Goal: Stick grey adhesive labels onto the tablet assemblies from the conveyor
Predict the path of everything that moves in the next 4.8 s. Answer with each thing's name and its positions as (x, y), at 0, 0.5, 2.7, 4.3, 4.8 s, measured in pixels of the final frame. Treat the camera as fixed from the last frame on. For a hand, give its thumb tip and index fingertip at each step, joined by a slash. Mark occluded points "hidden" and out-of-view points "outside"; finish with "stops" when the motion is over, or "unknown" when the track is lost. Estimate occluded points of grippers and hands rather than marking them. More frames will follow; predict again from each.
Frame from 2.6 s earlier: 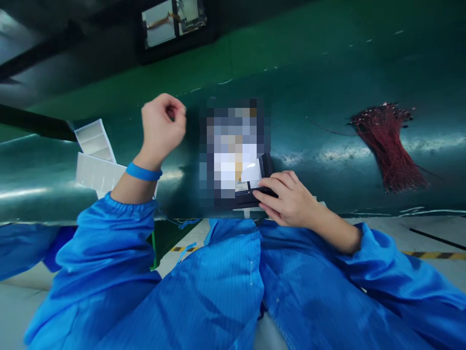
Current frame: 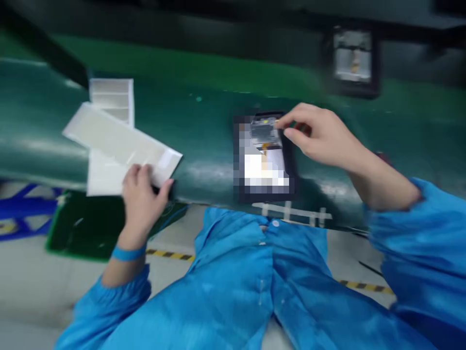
backing strip of grey labels: (122, 144) (122, 154) (133, 157) (162, 160) (162, 160)
grey adhesive label: hidden (151, 185) (145, 177) (260, 189) (257, 187)
left hand: (171, 183)/(151, 166) (154, 193)/(150, 184) (134, 175)/(132, 200) unknown
right hand: (284, 132)/(273, 131) (165, 178)/(158, 176) (139, 169)/(146, 174) (268, 186)/(271, 191) (265, 184)/(266, 188)

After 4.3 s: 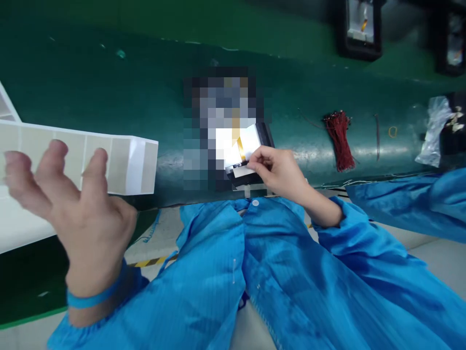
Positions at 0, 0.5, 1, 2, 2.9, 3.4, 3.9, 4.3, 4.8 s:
thin red wire lead: hidden hidden hidden hidden hidden hidden (303, 119) (276, 136) (256, 166)
right hand: (249, 165)/(254, 170) (245, 163)/(248, 168) (247, 165)/(249, 169) (259, 180)/(250, 168) (294, 119)/(299, 124) (418, 50)/(427, 62) (312, 101)/(292, 114) (288, 136)/(280, 117) (263, 167)/(262, 175)

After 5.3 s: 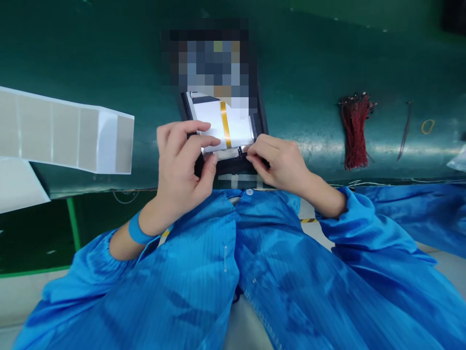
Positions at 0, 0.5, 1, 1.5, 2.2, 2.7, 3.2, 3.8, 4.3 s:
open tablet assembly in black tray: (220, 102) (220, 102) (220, 102) (220, 102) (220, 102) (223, 102) (220, 104) outside outside
left hand: (215, 157)/(221, 146) (226, 168)/(236, 160) (231, 169)/(238, 160) (239, 174)/(245, 165) (233, 170)/(241, 168) (175, 61)/(153, 56) (150, 40)/(123, 37) (99, 21)/(80, 17) (73, 136)/(44, 80)
right hand: (251, 155)/(249, 160) (253, 156)/(250, 162) (254, 156)/(252, 163) (254, 156)/(249, 157) (259, 157)/(253, 159) (260, 157)/(254, 160) (256, 164)/(252, 163) (280, 49)/(289, 33) (251, 42)/(248, 29)

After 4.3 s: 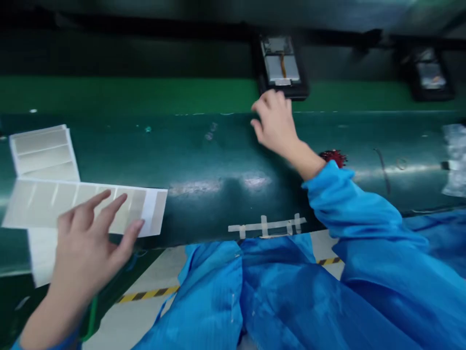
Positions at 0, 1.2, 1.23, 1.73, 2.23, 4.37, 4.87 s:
backing strip of grey labels: (84, 206) (43, 230) (46, 229) (59, 229) (63, 226) (117, 210) (117, 210)
grey adhesive label: hidden (92, 237) (92, 237) (89, 232) (94, 237) (115, 154) (214, 148)
left hand: (138, 210)/(131, 181) (85, 250)/(67, 240) (83, 248)/(71, 239) (84, 248)/(83, 237) (71, 252)/(87, 237) unknown
right hand: (248, 132)/(246, 126) (78, 238)/(101, 226) (77, 239)/(95, 225) (72, 233)/(98, 224) (93, 228)/(107, 226) (137, 164)/(129, 159) unknown

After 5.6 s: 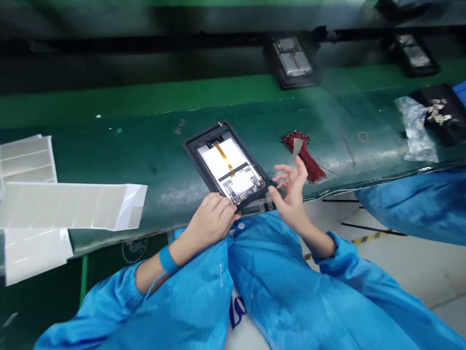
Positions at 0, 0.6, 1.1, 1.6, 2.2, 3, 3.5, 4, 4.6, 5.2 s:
open tablet assembly in black tray: (228, 167) (224, 169) (223, 176) (217, 175) (213, 168) stops
grey adhesive label: (297, 147) (271, 108) (265, 125) (192, 107) (214, 203) (217, 201) (219, 201) (219, 202) (219, 196) (219, 196)
left hand: (231, 207)/(231, 206) (187, 192)/(177, 170) (186, 182)/(183, 173) (208, 214)/(195, 194) (205, 213)/(209, 202) (206, 213)/(218, 203) (212, 219)/(218, 204) (211, 225)/(218, 209) (207, 222)/(218, 199) (223, 190)/(225, 184)
right hand: (271, 186)/(294, 156) (254, 135)/(263, 118) (246, 164)/(267, 127) (207, 143)/(203, 110) (225, 200)/(227, 204) (227, 200)/(228, 204) (236, 202)/(234, 202) (236, 217)/(229, 205) (284, 131)/(286, 134) (229, 182)/(221, 176)

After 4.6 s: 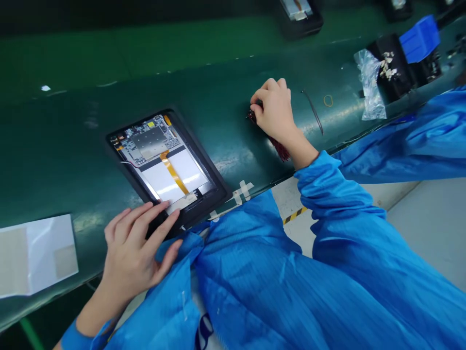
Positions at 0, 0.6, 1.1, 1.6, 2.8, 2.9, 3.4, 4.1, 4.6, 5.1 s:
open tablet assembly in black tray: (166, 170) (166, 170) (166, 170) (166, 170) (166, 170) (166, 168) (168, 166) (169, 166) (170, 168) (155, 137)
thin red wire lead: hidden (186, 191) (185, 201) (202, 192) hidden hidden hidden hidden hidden hidden
left hand: (177, 236)/(181, 210) (184, 200)/(185, 190) (182, 208)/(181, 211) (175, 216)/(180, 207) (116, 158)/(104, 155) (116, 139)/(103, 142) (117, 133)/(111, 137) (120, 135)/(105, 138) outside outside
right hand: (249, 105)/(252, 109) (190, 187)/(178, 181) (189, 201)/(195, 203) (212, 196)/(216, 198) (209, 169)/(202, 166) (209, 169)/(203, 167) (208, 171)/(201, 169) (209, 172)/(202, 169) (205, 220)/(207, 213) (187, 187)/(190, 183)

